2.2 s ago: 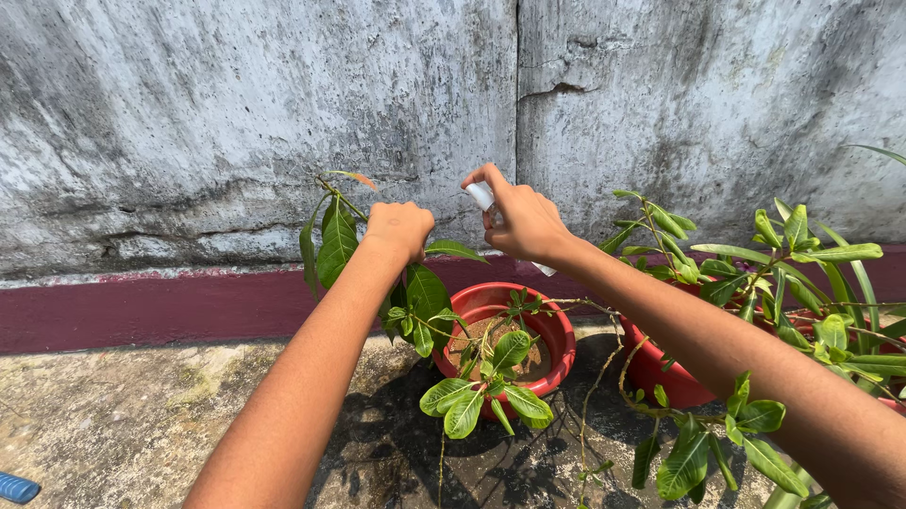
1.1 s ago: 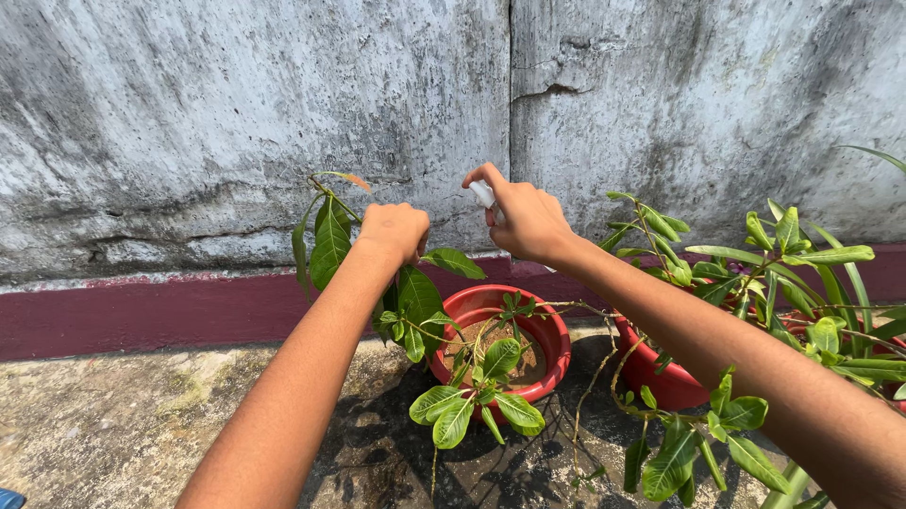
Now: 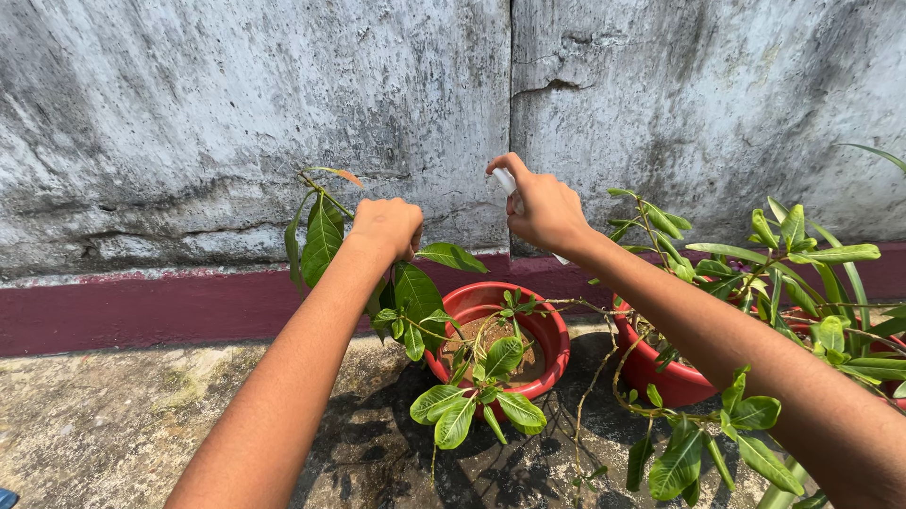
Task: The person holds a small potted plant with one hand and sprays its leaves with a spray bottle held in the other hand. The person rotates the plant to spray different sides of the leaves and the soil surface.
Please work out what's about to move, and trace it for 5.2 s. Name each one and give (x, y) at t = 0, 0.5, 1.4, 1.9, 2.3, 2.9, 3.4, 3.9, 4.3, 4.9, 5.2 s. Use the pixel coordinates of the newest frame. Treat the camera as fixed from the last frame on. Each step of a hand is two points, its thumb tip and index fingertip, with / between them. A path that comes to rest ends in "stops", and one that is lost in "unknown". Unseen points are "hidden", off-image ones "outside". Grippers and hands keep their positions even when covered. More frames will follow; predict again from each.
small clear spray bottle with white nozzle: (522, 211) (542, 208) (566, 222) (558, 222) (560, 217) (557, 205) (540, 206) (531, 205) (520, 209) (516, 194) (519, 209)
left hand: (402, 259)/(408, 248) (401, 256)/(406, 247) (400, 255)/(404, 246) (401, 254)/(404, 245) (399, 252)/(402, 243) (399, 251)/(402, 243) (402, 250)/(404, 242) (402, 253)/(405, 241) (406, 250)/(407, 238) (408, 249)/(409, 230) (408, 249)/(408, 226)
right hand: (517, 214)/(494, 171) (537, 213)/(515, 171) (561, 222)/(540, 189) (547, 226)/(527, 188) (546, 224)/(525, 183) (540, 209)/(522, 169) (523, 212)/(500, 169) (516, 213)/(491, 169) (505, 209)/(482, 176) (510, 208)/(479, 163) (512, 222)/(478, 178)

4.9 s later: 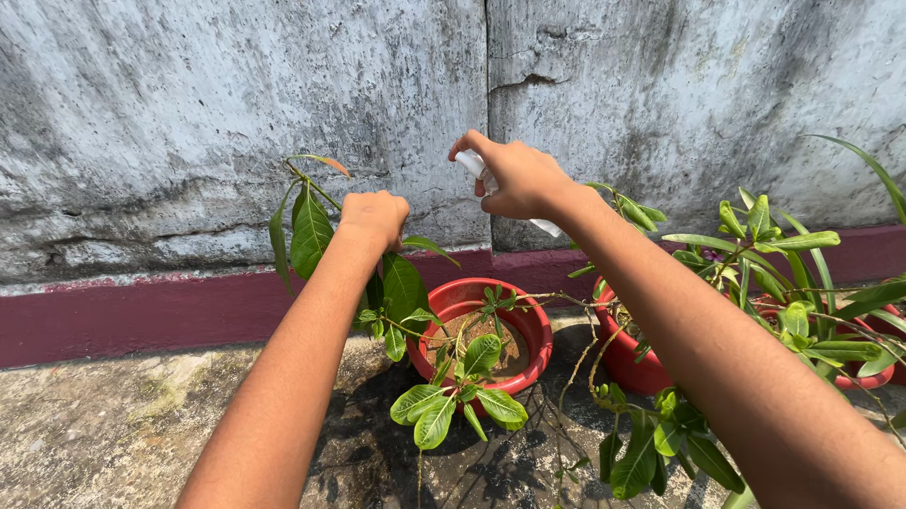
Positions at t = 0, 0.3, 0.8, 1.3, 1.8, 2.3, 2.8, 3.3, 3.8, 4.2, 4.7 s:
small clear spray bottle with white nozzle: (498, 188) (501, 203) (514, 196) (500, 210) (509, 213) (529, 217) (541, 217) (547, 220) (555, 226) (552, 225) (531, 215)
right hand: (493, 202)/(461, 158) (495, 217)/(461, 173) (505, 203)/(482, 154) (494, 218)/(476, 167) (501, 220)/(484, 169) (520, 224)/(508, 173) (528, 221)/(521, 174) (535, 228)/(526, 180) (548, 232)/(536, 188) (536, 233)/(526, 184) (519, 228)/(501, 178)

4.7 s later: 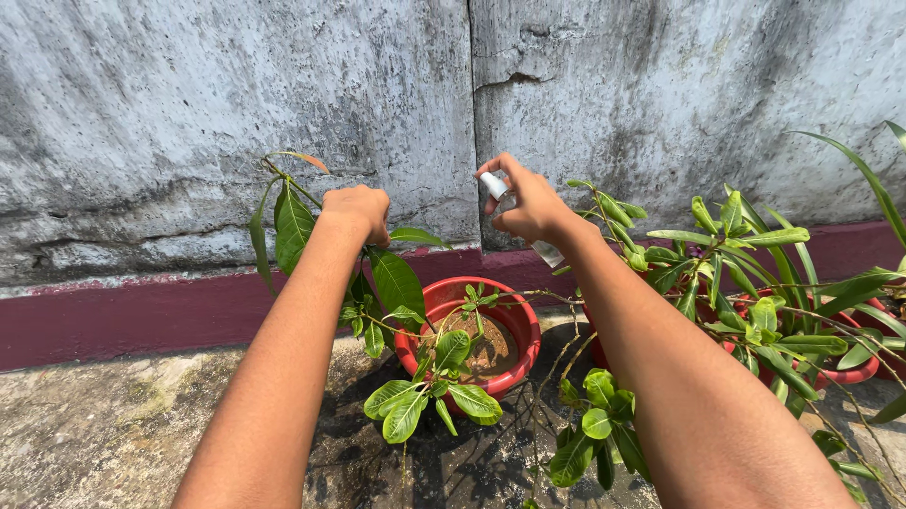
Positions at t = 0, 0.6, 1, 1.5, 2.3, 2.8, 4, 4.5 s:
small clear spray bottle with white nozzle: (512, 211) (489, 213) (506, 226) (519, 227) (490, 216) (453, 215) (461, 222) (476, 219)
right hand: (501, 224)/(482, 174) (472, 222)/(458, 173) (488, 236)/(477, 185) (501, 235)/(493, 185) (495, 214)/(462, 179) (456, 215)/(429, 186) (472, 225)/(444, 184) (483, 212)/(468, 182)

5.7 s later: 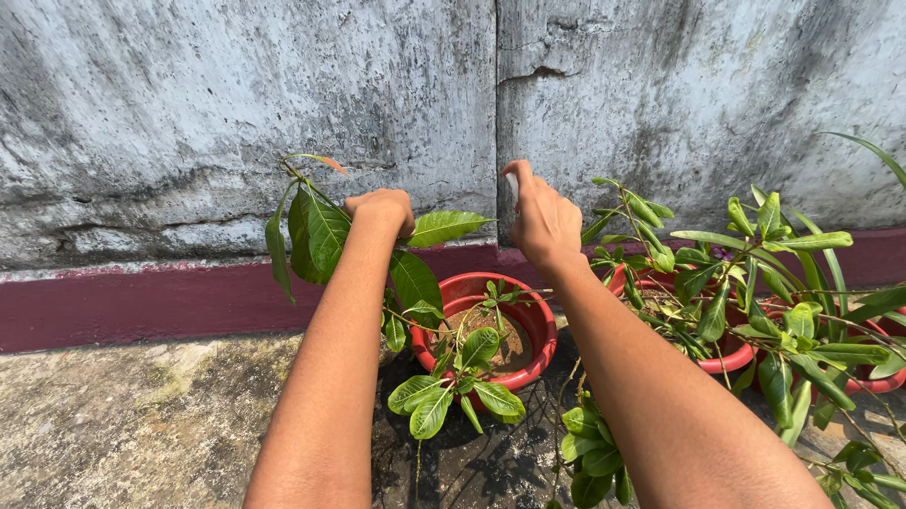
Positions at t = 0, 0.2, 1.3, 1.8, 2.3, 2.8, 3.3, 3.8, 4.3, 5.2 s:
small clear spray bottle with white nozzle: (515, 209) (516, 213) (515, 217) (501, 211) (487, 198) (494, 195) (492, 216) (500, 228) (497, 234) (503, 205)
left hand: (398, 235)/(395, 222) (399, 235)/(394, 222) (392, 238)/(391, 225) (393, 234)/(393, 228) (402, 226)/(402, 211) (407, 217)/(410, 204) (424, 250)/(418, 224) (391, 222)/(405, 214) (384, 216)/(397, 211) (383, 214)/(394, 205)
right hand: (529, 216)/(511, 177) (527, 226)/(514, 182) (520, 231)/(509, 185) (495, 213)/(485, 172) (474, 205)/(462, 155) (489, 212)/(460, 166) (493, 233)/(453, 195) (497, 232)/(459, 203) (490, 238)/(456, 208) (491, 207)/(472, 163)

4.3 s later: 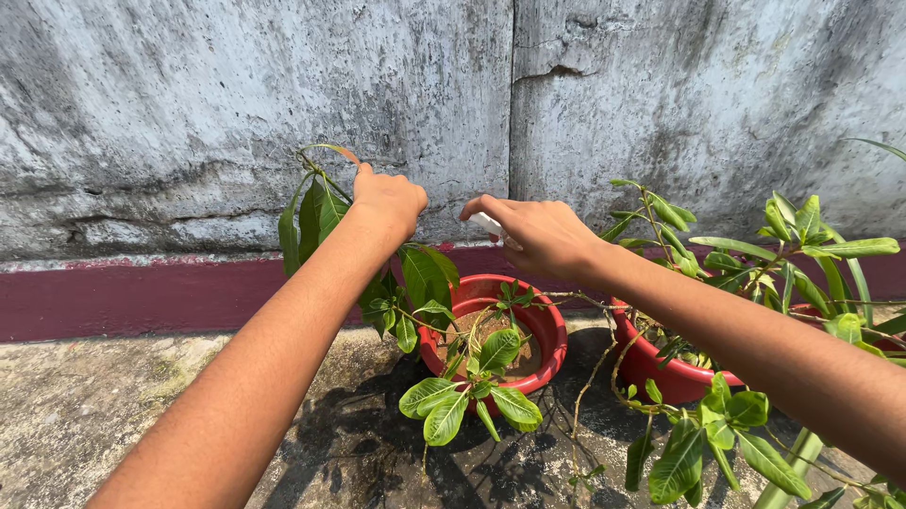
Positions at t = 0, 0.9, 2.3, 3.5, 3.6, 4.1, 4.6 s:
small clear spray bottle with white nozzle: (511, 240) (518, 211) (532, 233) hidden hidden (510, 212) (533, 201)
left hand: (394, 220)/(407, 215) (393, 218)/(404, 209) (406, 237)/(400, 212) (411, 229)/(413, 217) stops
right hand: (503, 245)/(469, 213) (505, 212)/(486, 167) (533, 233)/(506, 209) (508, 214)/(478, 197) (512, 209)/(478, 189) (508, 210)/(481, 186) (533, 204)/(503, 178)

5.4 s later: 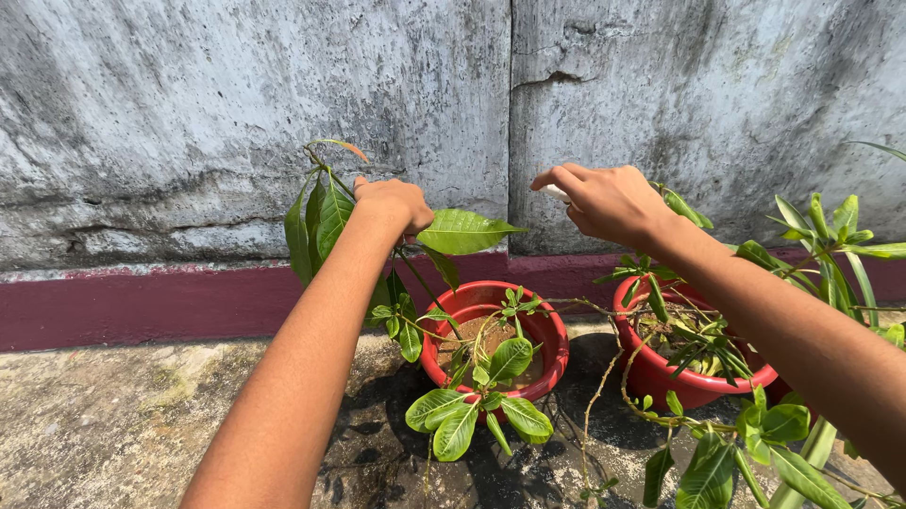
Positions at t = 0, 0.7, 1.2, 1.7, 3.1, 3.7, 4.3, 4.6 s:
small clear spray bottle with white nozzle: (571, 202) (547, 216) (538, 214) (530, 201) (546, 216) (533, 225) (513, 229) (511, 228)
left hand: (409, 227)/(407, 233) (412, 224)/(408, 229) (413, 232)/(409, 233) (418, 232)/(415, 225) (404, 240)/(400, 225) (409, 263)/(393, 237) (420, 242)/(427, 231) (416, 236)/(423, 231)
right hand: (576, 206)/(542, 185) (550, 214)/(519, 200) (541, 217)/(508, 192) (527, 210)/(495, 168) (551, 217)/(520, 200) (544, 223)/(501, 209) (527, 228)/(483, 217) (523, 227)/(482, 213)

